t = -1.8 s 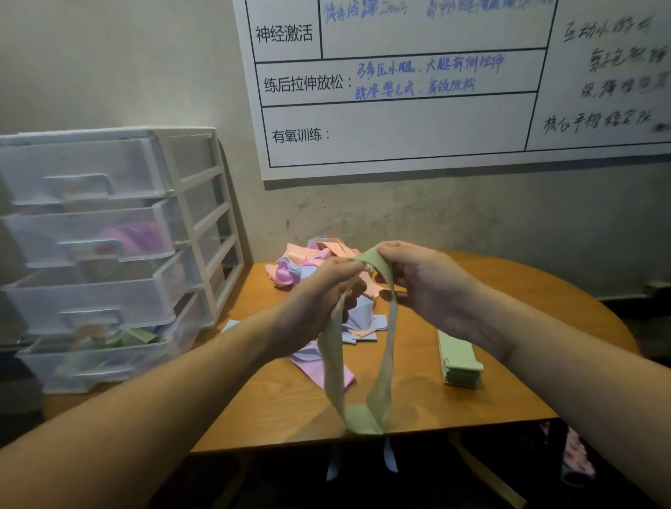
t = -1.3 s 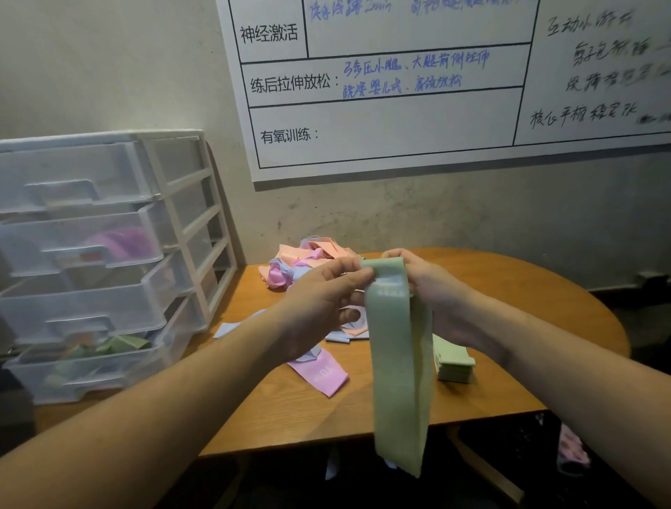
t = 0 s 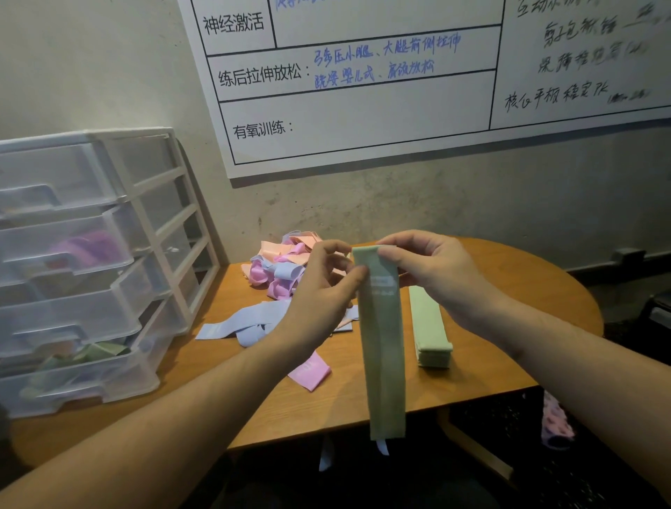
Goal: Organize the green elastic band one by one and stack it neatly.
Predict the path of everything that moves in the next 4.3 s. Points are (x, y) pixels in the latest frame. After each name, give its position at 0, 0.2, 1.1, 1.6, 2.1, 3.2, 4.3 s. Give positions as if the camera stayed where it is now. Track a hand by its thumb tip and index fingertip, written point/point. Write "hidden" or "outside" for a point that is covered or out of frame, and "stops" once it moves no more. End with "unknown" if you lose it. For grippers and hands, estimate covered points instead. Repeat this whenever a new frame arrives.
green elastic band: (383, 341) (387, 327) (417, 292) (434, 281) (424, 303) (425, 306) (429, 314)
left hand: (368, 260)/(357, 248) (386, 275)/(383, 256) (392, 241)/(382, 225) (418, 247)/(408, 238) (418, 266)/(412, 256) (406, 295)/(411, 294) (333, 251)/(334, 245)
right hand: (382, 250)/(375, 250) (389, 234)/(380, 236) (419, 300)/(412, 298) (449, 301)/(450, 287) (428, 305)/(433, 285) (437, 301)/(436, 291) (374, 266)/(364, 258)

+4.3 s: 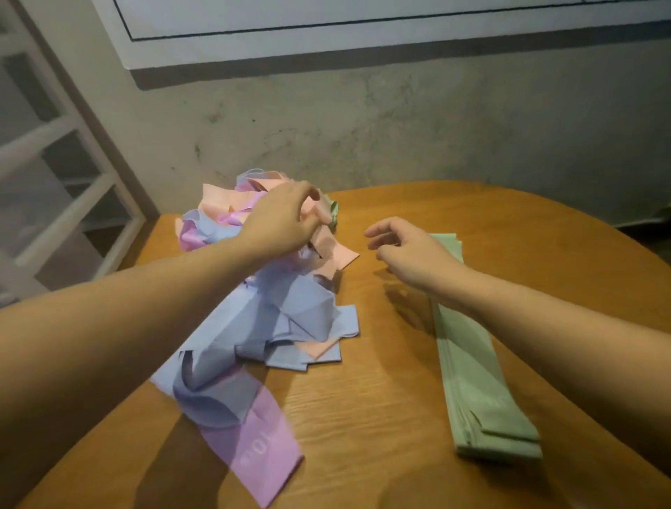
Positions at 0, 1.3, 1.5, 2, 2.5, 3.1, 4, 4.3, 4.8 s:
green elastic band: (331, 211) (293, 246) (299, 252) (329, 231) (370, 260) (338, 315) (346, 464) (266, 467) outside
left hand: (314, 214)/(315, 202) (265, 246)/(259, 248) (270, 252)/(278, 216) (263, 261)/(264, 258) (262, 303)/(254, 295) (312, 253)/(311, 227) (250, 416)/(232, 366) outside/(232, 390) unknown
right hand: (382, 247)/(365, 232) (295, 240)/(290, 237) (295, 255)/(300, 230) (339, 202)/(336, 210) (356, 191)/(350, 194) (314, 184)/(305, 186) outside/(388, 336) (441, 368)/(412, 370) (464, 302)/(375, 313)

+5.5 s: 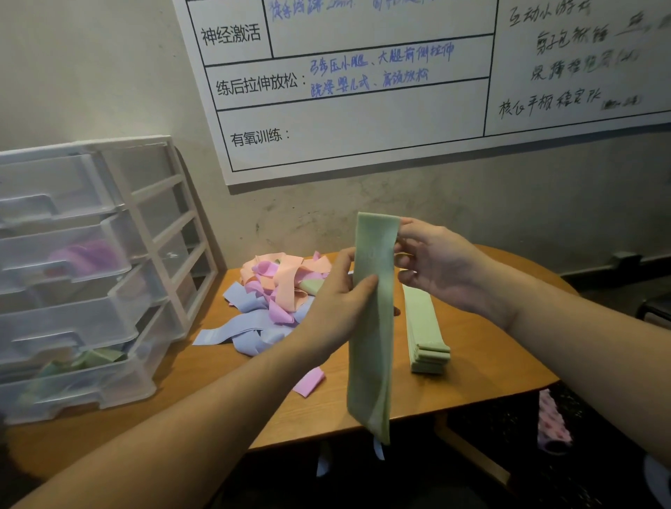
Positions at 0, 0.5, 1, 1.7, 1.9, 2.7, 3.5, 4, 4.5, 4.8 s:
green elastic band: (372, 323) (394, 310) (414, 282) (431, 287) (433, 290) (420, 312) (422, 314) (419, 313) (408, 293) hidden
left hand: (379, 272)/(376, 251) (376, 260)/(386, 263) (386, 239)/(379, 224) (408, 252)/(405, 239) (412, 259)/(411, 247) (402, 276)/(399, 269) (407, 285)/(405, 279) (406, 292)/(407, 288) (332, 306)/(337, 298) (314, 300)/(312, 281)
right hand: (391, 228)/(373, 231) (393, 278)/(386, 279) (424, 297)/(418, 295) (442, 300)/(440, 303) (439, 303)/(443, 302) (425, 327)/(446, 344) (431, 298)/(434, 289) (420, 294)/(422, 281) (367, 297)/(359, 290) (339, 294)/(332, 289)

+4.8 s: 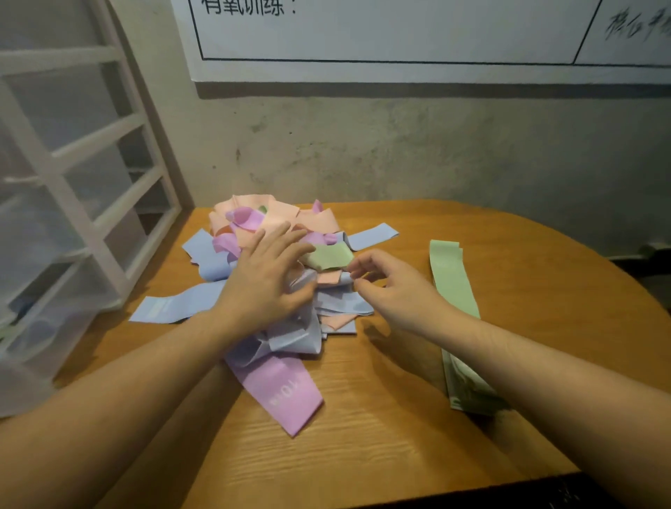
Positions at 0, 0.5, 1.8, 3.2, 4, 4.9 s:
green elastic band: (330, 256) (310, 259) (340, 277) (336, 243) (268, 263) (355, 276)
left hand: (316, 280)/(314, 250) (302, 294)/(290, 246) (302, 293)/(301, 252) (309, 243)/(325, 238) (259, 295)/(255, 274) (263, 191)/(302, 215)
right hand: (356, 278)/(345, 268) (308, 260)/(298, 244) (334, 278)/(357, 289) (362, 208)/(339, 211) (292, 228)/(298, 263) (403, 260)/(401, 300)

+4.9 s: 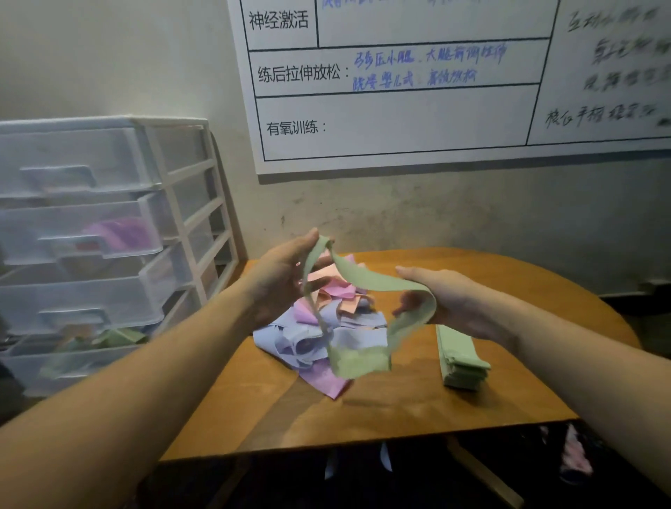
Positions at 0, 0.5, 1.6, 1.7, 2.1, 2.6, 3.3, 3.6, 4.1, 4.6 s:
green elastic band: (367, 283) (388, 287) (401, 328) (413, 320) (448, 288) (472, 297) (451, 325) (454, 327) (449, 328) hidden
stack of green elastic bands: (458, 348) (458, 348) (458, 348) (458, 348) (458, 348) (458, 348) (458, 348) (458, 348) (454, 334) (443, 321)
left hand: (317, 234)/(335, 247) (378, 221)/(391, 222) (412, 257)/(420, 245) (417, 254)/(425, 240) (427, 235)/(430, 226) (454, 252)/(449, 246) (447, 283)/(432, 270) (449, 277)/(447, 273) (440, 291)/(440, 280) (413, 280)/(435, 266)
right hand: (392, 269)/(393, 292) (403, 286)/(395, 288) (434, 228)/(428, 229) (443, 226)/(433, 235) (458, 301)/(454, 306) (479, 308)/(482, 305) (463, 340)/(475, 330) (463, 337)/(480, 347) (456, 343)/(465, 347) (451, 346)/(458, 333)

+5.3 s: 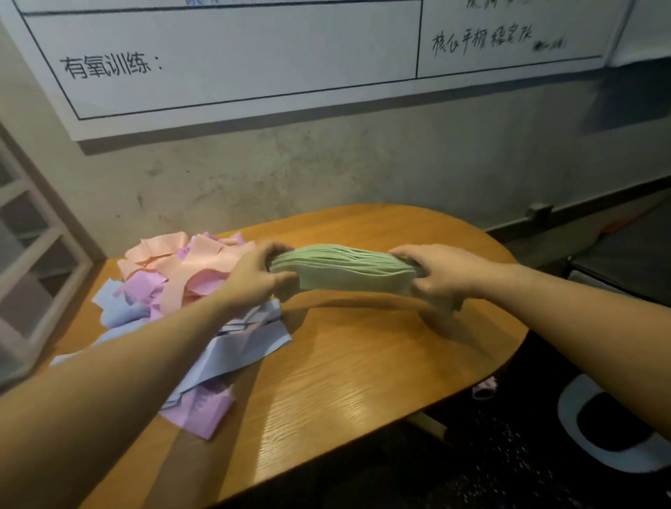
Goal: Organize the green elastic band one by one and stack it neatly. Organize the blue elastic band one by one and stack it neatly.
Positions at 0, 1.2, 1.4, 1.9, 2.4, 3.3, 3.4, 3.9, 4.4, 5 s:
stack of green elastic bands: (346, 269) (377, 294) (376, 295) (400, 256) (444, 226) (434, 233) stops
blue elastic band: (236, 353) (236, 353) (236, 353) (236, 353) (236, 353) (236, 353) (236, 353) (236, 353) (219, 364) (239, 339)
left hand: (292, 278)/(291, 254) (309, 313)/(301, 287) (308, 309)/(300, 287) (334, 236)/(332, 214) (405, 194)/(400, 182) (386, 195)/(374, 189) (378, 196)/(370, 190) (278, 264)/(285, 260) (192, 326)/(213, 327) (215, 353)/(216, 327)
right hand: (411, 279)/(386, 252) (430, 304)/(443, 280) (435, 304)/(446, 296) (452, 270)/(459, 271) (482, 242)/(491, 238) (482, 214)/(493, 221) (465, 214)/(470, 219) (307, 274)/(306, 275) (210, 373)/(212, 340) (265, 314)/(259, 312)

